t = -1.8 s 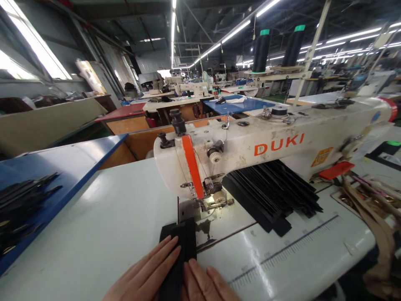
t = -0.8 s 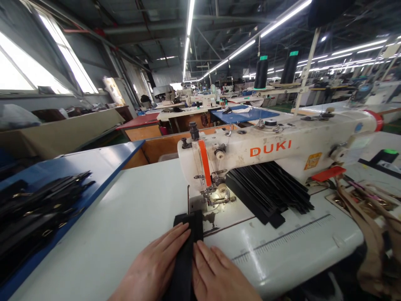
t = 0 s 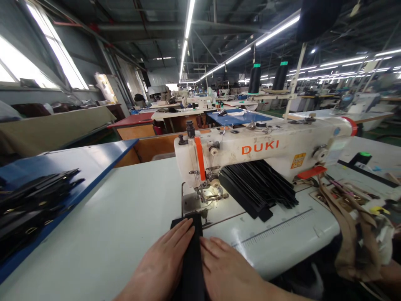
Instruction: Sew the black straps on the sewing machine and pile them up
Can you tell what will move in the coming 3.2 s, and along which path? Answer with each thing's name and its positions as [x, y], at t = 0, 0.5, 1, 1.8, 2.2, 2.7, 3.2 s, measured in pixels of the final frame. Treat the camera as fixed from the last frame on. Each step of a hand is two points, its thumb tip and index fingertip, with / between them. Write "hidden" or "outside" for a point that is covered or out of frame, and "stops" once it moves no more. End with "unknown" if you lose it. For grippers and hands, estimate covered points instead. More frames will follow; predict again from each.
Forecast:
black strap with zipper: [190, 262] [191, 252] [193, 249] [193, 250] [193, 251] [194, 254] [194, 258]
left hand: [175, 252]/[195, 232] [179, 245]/[200, 226] [181, 242]/[201, 224] [180, 240]/[199, 225] [178, 241]/[199, 225] [178, 242]/[199, 226] [178, 245]/[200, 226]
right hand: [199, 274]/[186, 256] [198, 266]/[181, 257] [199, 265]/[184, 253] [198, 266]/[184, 255] [200, 265]/[184, 256] [200, 268]/[185, 255] [201, 261]/[200, 243]

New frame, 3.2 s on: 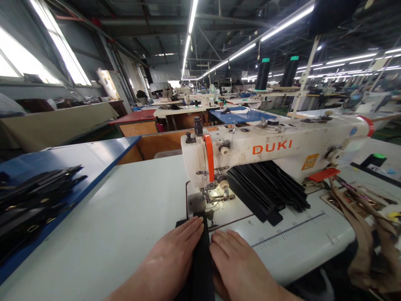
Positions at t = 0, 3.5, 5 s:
black strap with zipper: [200, 262] [202, 241] [201, 242]
left hand: [184, 248]/[206, 227] [199, 276]/[218, 256] [196, 240]/[215, 218]
right hand: [208, 265]/[206, 245] [227, 295]/[220, 276] [203, 264]/[197, 256]

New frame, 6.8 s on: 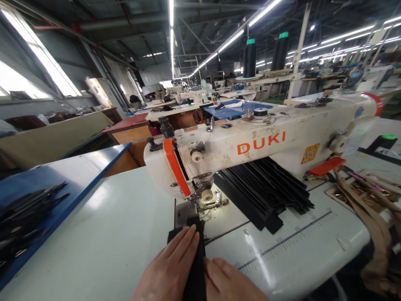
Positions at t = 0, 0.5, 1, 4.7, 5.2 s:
black strap with zipper: [194, 266] [194, 284] [195, 294] [189, 275] [188, 275]
left hand: [182, 268]/[201, 237] [179, 262]/[201, 236] [191, 257]/[202, 237] unknown
right hand: [198, 293]/[190, 274] [210, 273]/[204, 268] [203, 268]/[203, 268] outside outside

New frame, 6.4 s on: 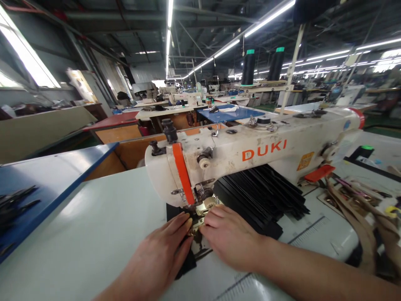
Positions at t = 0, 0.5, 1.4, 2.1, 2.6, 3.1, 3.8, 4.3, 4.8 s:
black strap with zipper: [181, 226] [158, 244] outside [162, 279] [159, 280] [157, 269] [160, 298] outside hidden
black fabric strip: hidden hidden hidden hidden hidden hidden hidden [275, 225] outside
left hand: [191, 240]/[196, 225] [174, 286]/[183, 261] [108, 297]/[109, 290] [144, 248]/[155, 229] [166, 227]/[163, 227] [158, 207]/[154, 209] outside/[176, 278] outside/[160, 296] unknown
right hand: [206, 238]/[206, 239] [211, 239]/[212, 249] [212, 242]/[212, 253] outside outside unknown

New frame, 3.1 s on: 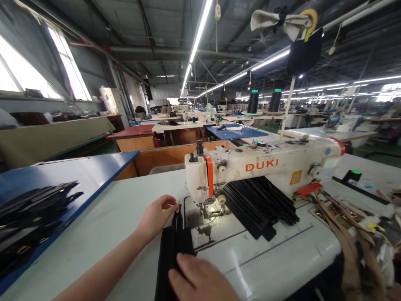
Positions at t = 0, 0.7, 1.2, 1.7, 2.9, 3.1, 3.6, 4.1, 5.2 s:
black strap with zipper: [175, 253] [181, 267] [181, 290] hidden [189, 275] [195, 274] [198, 262] [200, 258] [200, 258]
black fabric strip: hidden hidden [266, 212] [204, 284] [196, 275] [201, 277] [204, 265] [205, 261] [206, 261]
left hand: [179, 203]/[175, 205] [185, 289]/[193, 254] [177, 295]/[186, 257] unknown

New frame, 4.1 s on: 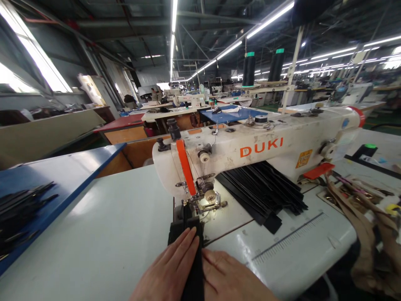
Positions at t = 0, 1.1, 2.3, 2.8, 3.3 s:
black strap with zipper: [189, 264] [189, 264] [189, 276] [188, 274] [191, 260]
black fabric strip: [196, 268] [197, 267] [196, 277] [197, 276] [199, 262]
left hand: [178, 270]/[202, 240] [180, 273]/[201, 239] [178, 265]/[202, 242] [189, 255]/[199, 234] [191, 240]/[201, 224]
right hand: [201, 285]/[192, 261] [200, 283]/[193, 262] [205, 268]/[202, 263] [199, 270]/[202, 270] [201, 252]/[203, 252]

